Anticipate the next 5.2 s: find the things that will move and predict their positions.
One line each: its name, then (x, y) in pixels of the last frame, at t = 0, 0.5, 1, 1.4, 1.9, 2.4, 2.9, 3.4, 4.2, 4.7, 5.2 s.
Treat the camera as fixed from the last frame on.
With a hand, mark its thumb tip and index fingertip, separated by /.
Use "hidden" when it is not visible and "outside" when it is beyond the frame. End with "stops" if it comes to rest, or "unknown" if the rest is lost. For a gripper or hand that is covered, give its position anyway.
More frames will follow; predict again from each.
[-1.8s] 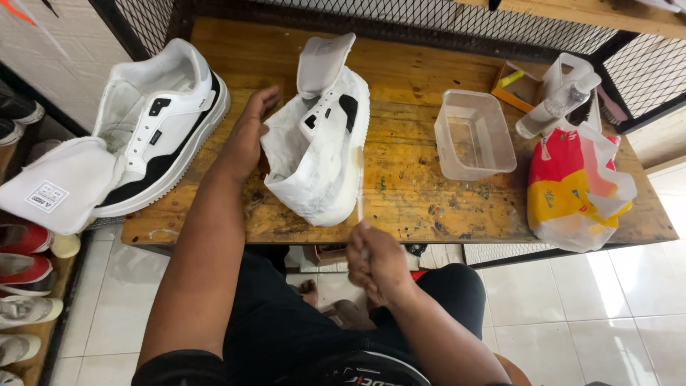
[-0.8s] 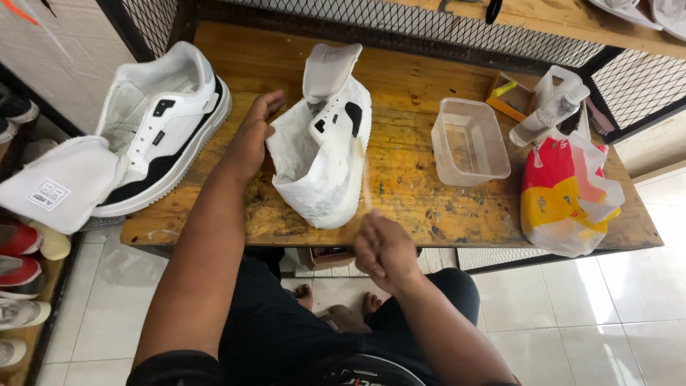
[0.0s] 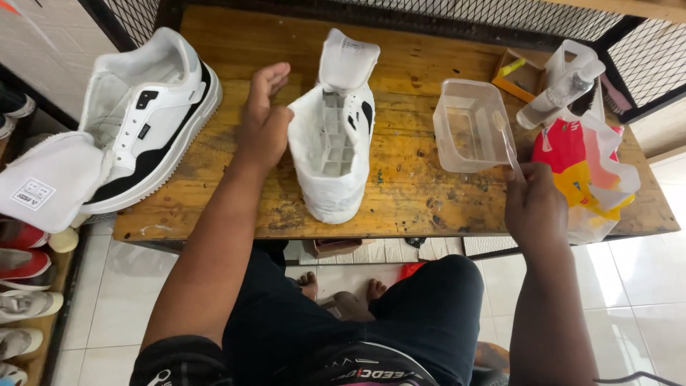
clear toothbrush: (512, 155) (501, 154) (497, 146) (369, 241) (368, 227) (366, 222) (362, 230) (358, 240) (338, 233) (322, 227) (327, 249)
left hand: (283, 111)/(287, 68) (316, 107)/(312, 61) (280, 82)/(271, 54) (277, 85)/(268, 63) stops
right hand: (515, 173)/(521, 175) (513, 168)/(514, 166) (516, 168)/(521, 166) (398, 243)/(406, 246) (393, 229)/(403, 238) (390, 222)/(397, 222) (389, 233)/(391, 227) (382, 243)/(386, 237) (356, 244)/(368, 254) (355, 239)/(357, 259) (344, 280)/(349, 273)

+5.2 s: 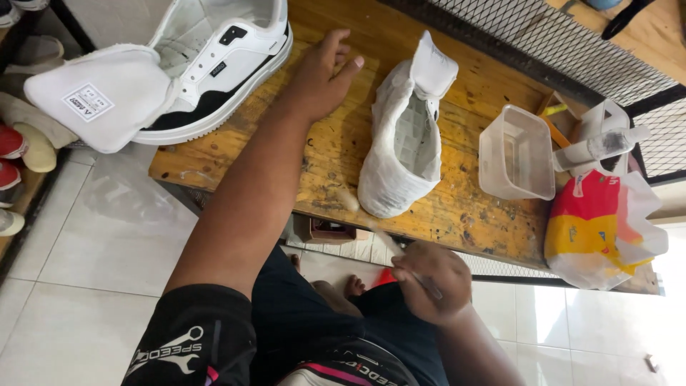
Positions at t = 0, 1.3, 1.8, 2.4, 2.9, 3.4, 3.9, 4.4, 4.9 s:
clear toothbrush: (384, 238) (447, 239) (464, 202) (458, 189) (462, 190) (462, 218) (451, 201) (454, 203) (457, 208)
right hand: (397, 272)/(402, 267) (457, 265)/(453, 244) (500, 244)/(494, 228) (492, 200)/(472, 199) (515, 206)/(483, 199) (519, 236)/(495, 226) (497, 209)/(482, 202) (505, 217)/(489, 208) (506, 219)/(486, 210)

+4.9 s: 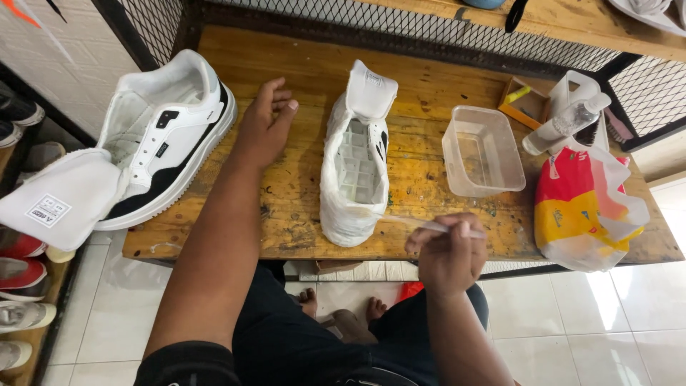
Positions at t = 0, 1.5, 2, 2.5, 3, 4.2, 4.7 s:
clear toothbrush: (418, 223) (502, 191) (503, 175) (508, 170) (410, 227) (413, 242) (392, 231)
right hand: (466, 225)/(446, 220) (506, 224)/(499, 213) (518, 193)/(517, 185) (524, 191)/(521, 178) (425, 262)/(423, 244) (429, 277)/(437, 260) (412, 267)/(415, 252)

